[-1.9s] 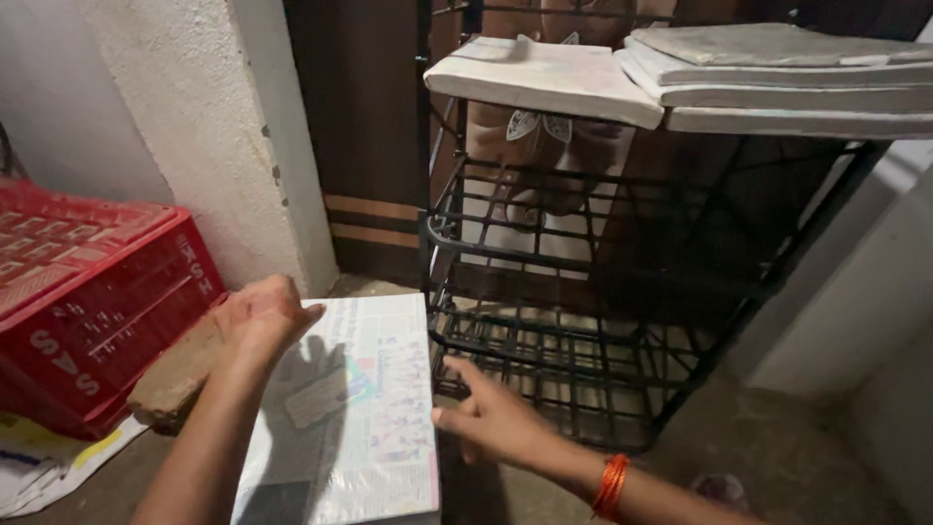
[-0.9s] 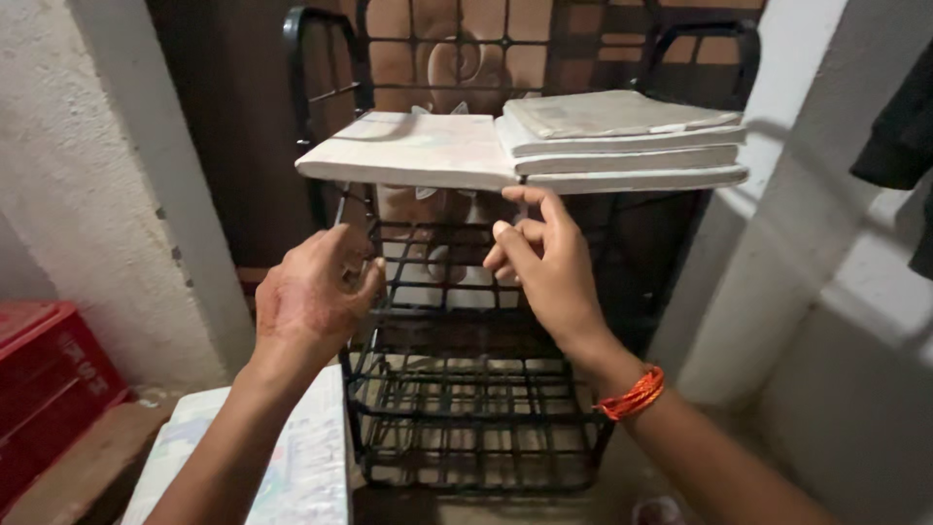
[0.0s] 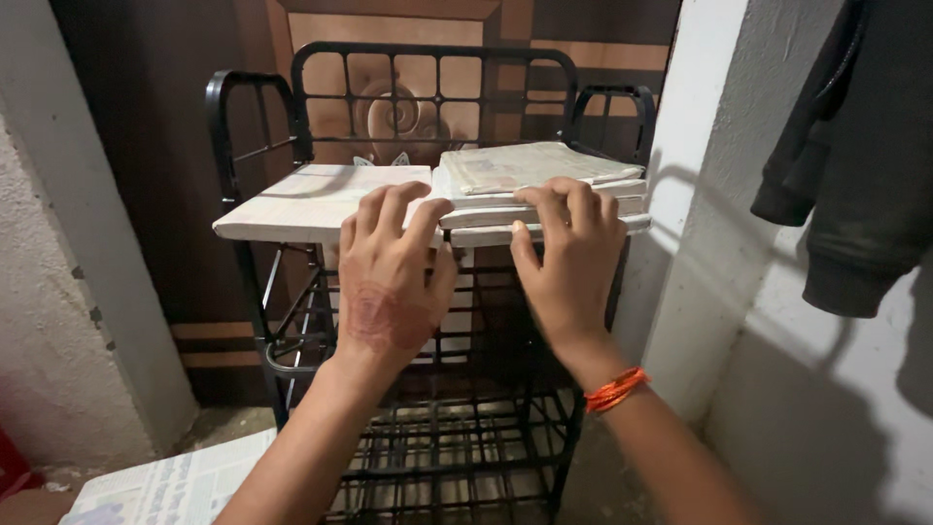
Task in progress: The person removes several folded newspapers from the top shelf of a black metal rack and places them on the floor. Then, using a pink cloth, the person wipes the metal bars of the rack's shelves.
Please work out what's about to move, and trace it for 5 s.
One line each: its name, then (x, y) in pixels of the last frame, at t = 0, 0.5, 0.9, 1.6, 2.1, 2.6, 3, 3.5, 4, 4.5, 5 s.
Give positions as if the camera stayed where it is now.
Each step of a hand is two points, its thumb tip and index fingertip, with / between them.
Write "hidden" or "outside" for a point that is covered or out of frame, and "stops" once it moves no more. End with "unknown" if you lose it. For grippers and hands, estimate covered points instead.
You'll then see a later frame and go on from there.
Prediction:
beige newspaper-covered notebook: (532, 165) (532, 165) (532, 165) (518, 164) (502, 164) (498, 167) (503, 172) (512, 175) (494, 190) (467, 227) (443, 259)
left hand: (441, 251)/(442, 205) (427, 258)/(432, 205) (416, 251)/(427, 214) (431, 269)/(431, 213) (427, 272)/(428, 213) (427, 277)/(429, 215) (424, 280)/(428, 214) (423, 279)/(425, 213) (428, 276)/(423, 226) (381, 266)/(406, 253) (372, 266)/(391, 265)
right hand: (514, 225)/(525, 195) (505, 227)/(514, 193) (513, 215)/(522, 178) (526, 184)/(511, 183) (520, 193)/(523, 200) (527, 179)/(526, 188) (513, 212)/(532, 198) (518, 205)/(516, 193) (486, 249)/(474, 228) (439, 304)/(433, 281) (414, 413)/(409, 381)

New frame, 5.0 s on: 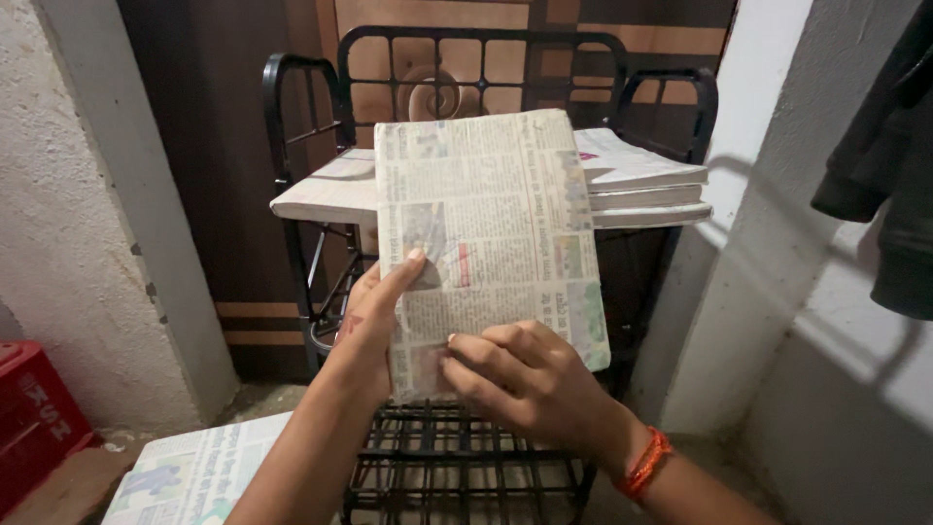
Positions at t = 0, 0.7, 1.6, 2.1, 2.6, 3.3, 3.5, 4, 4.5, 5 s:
beige newspaper-covered notebook: (488, 248) (486, 272) (315, 388) (200, 453) (208, 496) outside outside (199, 490) stops
left hand: (420, 251)/(436, 251) (416, 280)/(433, 280) (328, 280)/(344, 294) (287, 309)/(290, 329) (257, 366)/(233, 375) (236, 411)/(214, 429) (231, 421)/(209, 444) (254, 397)/(222, 420) (356, 295)/(341, 282) (474, 224)/(465, 208)
right hand: (457, 400)/(454, 367) (555, 291)/(603, 245) (439, 370)/(452, 329) (373, 430)/(388, 398) (323, 476)/(338, 444) (310, 523)/(330, 465) (322, 509)/(331, 472) (349, 463)/(349, 439) (447, 292)/(442, 285) (542, 220)/(540, 212)

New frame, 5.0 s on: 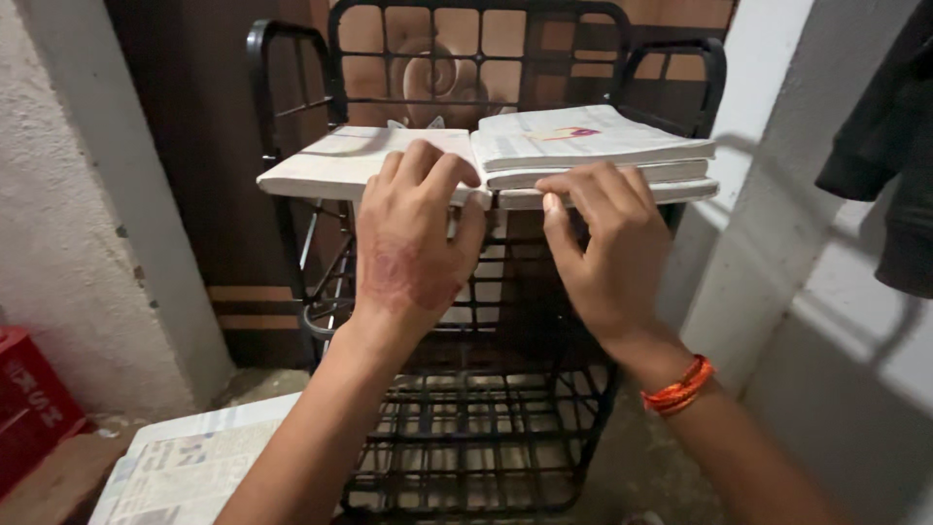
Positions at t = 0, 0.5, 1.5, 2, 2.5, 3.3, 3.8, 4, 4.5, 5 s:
white paper-covered notebook with purple car sticker: (580, 134) (580, 134) (576, 135) (581, 144) (584, 143) (583, 159) (579, 165) (571, 169) (557, 180) (551, 189)
left hand: (478, 201)/(468, 184) (514, 234)/(500, 158) (497, 248)/(488, 155) (496, 254)/(461, 138) (496, 255)/(484, 155) (454, 230)/(475, 160) (414, 243)/(402, 197) (409, 216)/(419, 213) (469, 243)/(480, 244) (452, 250)/(463, 249)
right hand: (550, 196)/(547, 188) (565, 173)/(578, 144) (592, 158)/(582, 151) (600, 170)/(598, 162) (606, 185)/(585, 141) (586, 218)/(578, 194) (567, 268)/(557, 236) (555, 285)/(545, 253) (529, 319)/(524, 294) (539, 341)/(537, 293)

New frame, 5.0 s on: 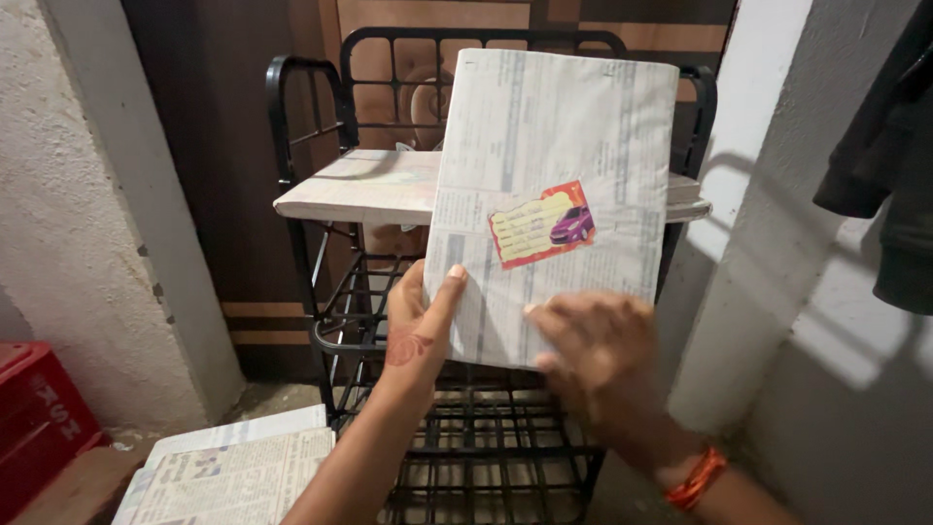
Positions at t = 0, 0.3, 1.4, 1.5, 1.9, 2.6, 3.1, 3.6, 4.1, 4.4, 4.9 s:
white paper-covered notebook with purple car sticker: (551, 213) (548, 218) (523, 250) (521, 254) (465, 290) (352, 400) (310, 461) (279, 491) outside outside outside
left hand: (456, 271)/(467, 270) (456, 272)/(465, 269) (464, 286)/(455, 270) (462, 289)/(453, 271) (419, 279)/(406, 264) (326, 336)/(317, 334) (296, 392)/(285, 388) (264, 418)/(246, 429) (225, 453)/(190, 469) (222, 472)/(180, 474) (230, 486)/(179, 520)
right hand: (540, 358)/(538, 312) (646, 267)/(651, 245) (604, 275)/(582, 274) (602, 277)/(579, 276) (557, 299)/(535, 299) (460, 381)/(445, 389) (413, 428)/(410, 437) (372, 464)/(367, 469) (336, 517)/outside outside outside/(344, 516)

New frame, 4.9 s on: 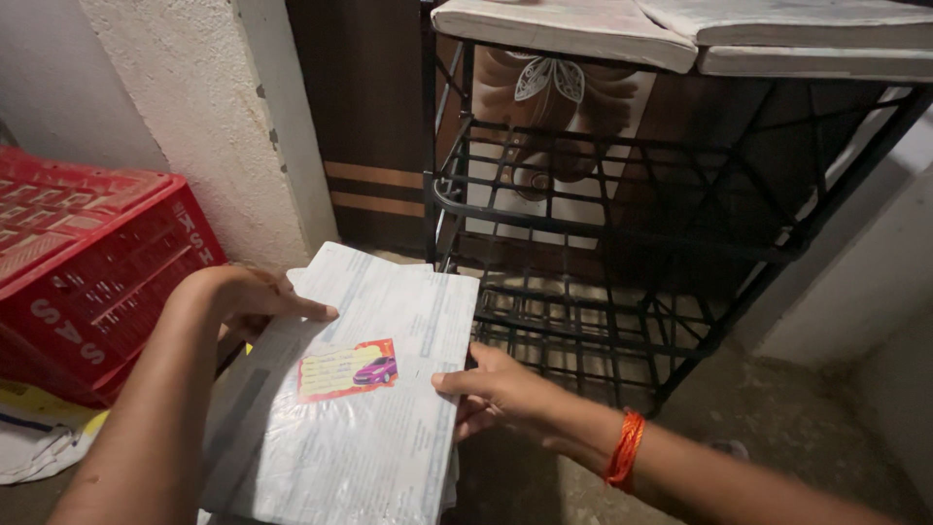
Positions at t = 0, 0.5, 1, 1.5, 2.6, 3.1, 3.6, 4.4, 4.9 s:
white paper-covered notebook with purple car sticker: (360, 373) (360, 381) (358, 295) stops
pink newspaper-covered notebook with green label: (563, 20) (563, 20) (563, 20) (563, 20) (563, 20) (563, 20) (551, 4) stops
left hand: (333, 319)/(290, 339) (322, 332)/(269, 331) (347, 267)/(324, 248) (462, 143)/(438, 146) (604, 134)/(638, 14) (589, 125)/(625, 25) (574, 89)/(599, 45) (586, 50)/(587, 46) (580, 66)/(588, 48)
right hand: (433, 379)/(436, 363) (446, 377)/(445, 375) (472, 350)/(467, 349) (563, 232)/(551, 232) (732, 104)/(799, 2) (744, 107)/(786, 18) (751, 112)/(788, 18) (735, 133)/(782, 24) (696, 109)/(782, 0)

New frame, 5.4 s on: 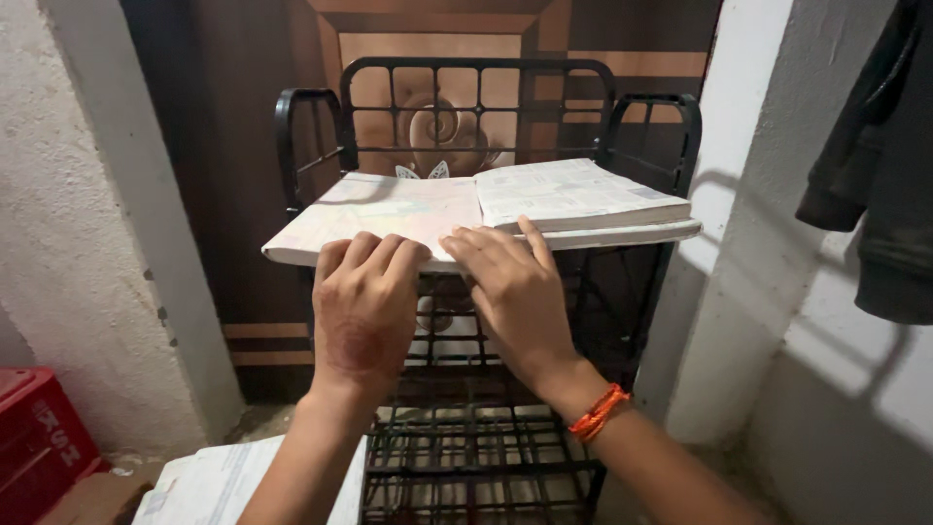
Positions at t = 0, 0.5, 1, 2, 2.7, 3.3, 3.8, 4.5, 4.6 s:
pink newspaper-covered notebook with green label: (391, 214) (402, 228) (399, 228) (391, 223) (395, 257) (397, 297) (387, 347) (351, 422) (338, 433)
left hand: (413, 261)/(418, 255) (343, 244)/(333, 247) (301, 250)/(287, 235) (309, 305)/(295, 265) (311, 350)/(324, 317) (323, 350)/(334, 343) (321, 338)/(326, 347) (270, 378)/(288, 375) (262, 387)/(270, 386)
right hand: (478, 279)/(445, 238) (495, 285)/(452, 257) (501, 297)/(457, 268) (475, 329)/(472, 303) (466, 330)/(498, 287) (455, 326)/(455, 302) (452, 348)/(444, 358) (425, 401)/(420, 419) (413, 410)/(412, 434)

